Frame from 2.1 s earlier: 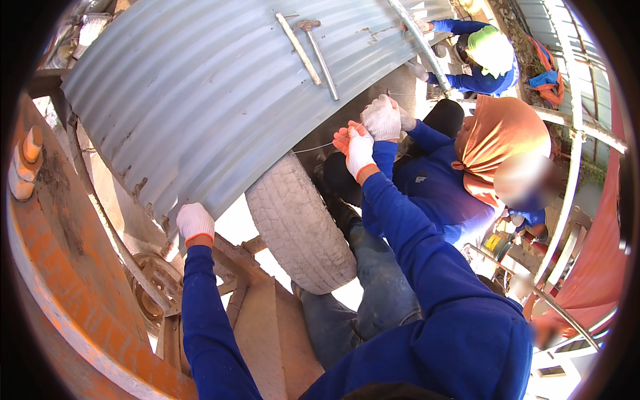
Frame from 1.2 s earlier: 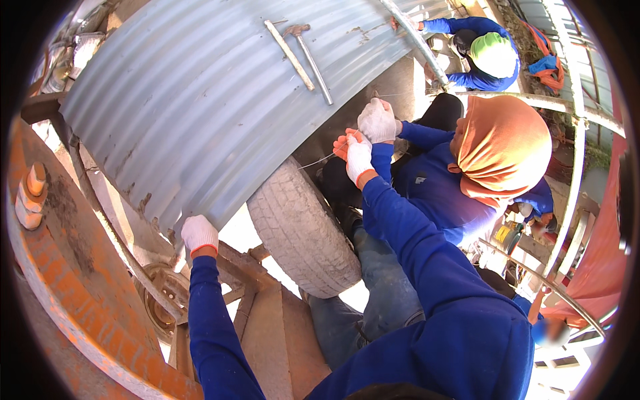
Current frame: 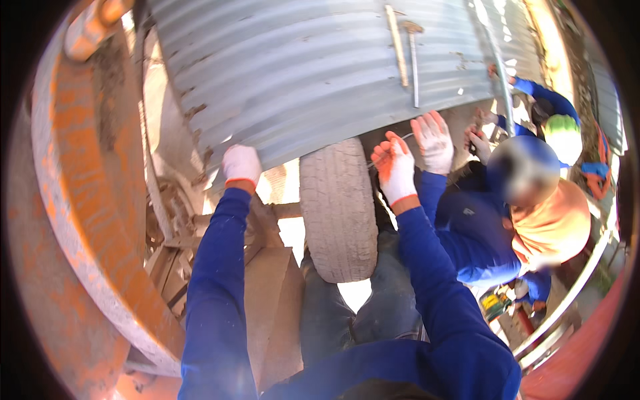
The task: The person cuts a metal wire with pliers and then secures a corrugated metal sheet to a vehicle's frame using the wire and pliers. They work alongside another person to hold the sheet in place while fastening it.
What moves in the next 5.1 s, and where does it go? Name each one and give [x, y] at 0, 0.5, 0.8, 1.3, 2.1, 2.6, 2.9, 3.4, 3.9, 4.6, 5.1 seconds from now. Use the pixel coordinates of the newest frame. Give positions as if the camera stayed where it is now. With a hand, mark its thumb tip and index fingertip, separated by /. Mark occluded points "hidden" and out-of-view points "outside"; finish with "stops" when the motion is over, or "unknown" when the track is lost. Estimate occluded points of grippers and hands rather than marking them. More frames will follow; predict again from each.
thin metal wire: [390, 148] [297, 138] [234, 136] [257, 137] [263, 142] hidden hidden hidden hidden hidden hidden
left hand: [248, 161]/[244, 159] [267, 166]/[250, 147] [270, 165]/[252, 145] [273, 166]/[254, 145] [273, 164]/[255, 144] [263, 166]/[254, 155] [223, 182]/[216, 176] [229, 194]/[237, 190] [241, 171]/[247, 156] [245, 163]/[251, 150] [239, 175]/[240, 165]
right hand: [394, 138]/[387, 133] [285, 136]/[277, 128] [251, 131]/[245, 128] [268, 132]/[265, 132] [277, 139]/[274, 137] [237, 136]/[239, 134] [222, 143]/[220, 143] [225, 149]/[222, 145] [227, 158]/[223, 155] [221, 134]/[219, 135] [215, 141]/[215, 144]

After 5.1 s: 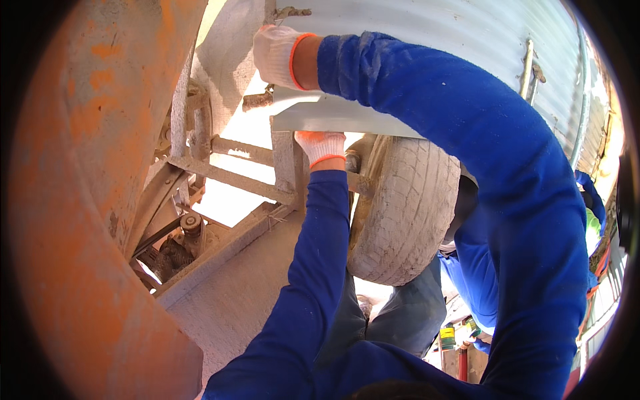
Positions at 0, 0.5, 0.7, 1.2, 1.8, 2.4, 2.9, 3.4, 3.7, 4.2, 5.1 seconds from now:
thin metal wire: hidden hidden hidden hidden hidden [345, 78] [352, 83] [323, 84] [317, 80] [306, 72] hidden
left hand: [301, 111]/[307, 101] [307, 105]/[313, 99] [305, 107]/[311, 101] [316, 108]/[314, 110] [304, 108]/[309, 100] [282, 115]/[292, 104] [298, 114]/[293, 113] [292, 115]/[282, 98] [289, 116]/[279, 98] [264, 102]/[269, 93] [284, 67]/[280, 69]
right hand: [298, 59]/[295, 61] [295, 50]/[296, 48] [298, 52]/[300, 50] [318, 61]/[323, 58] [327, 59]/[333, 55] [362, 84]/[358, 79] [373, 89]/[367, 87] [354, 90]/[350, 89] [348, 86]/[344, 85] [319, 71]/[318, 73] [324, 80]/[323, 72]

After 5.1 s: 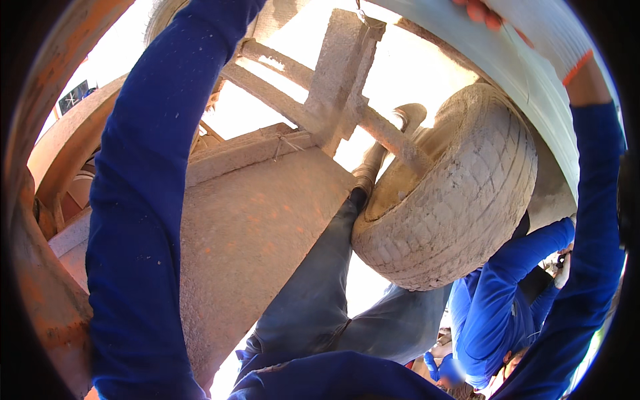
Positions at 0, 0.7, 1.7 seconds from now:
right hand: outside [481, 19]/[468, 6] [439, 1]/[428, 4]

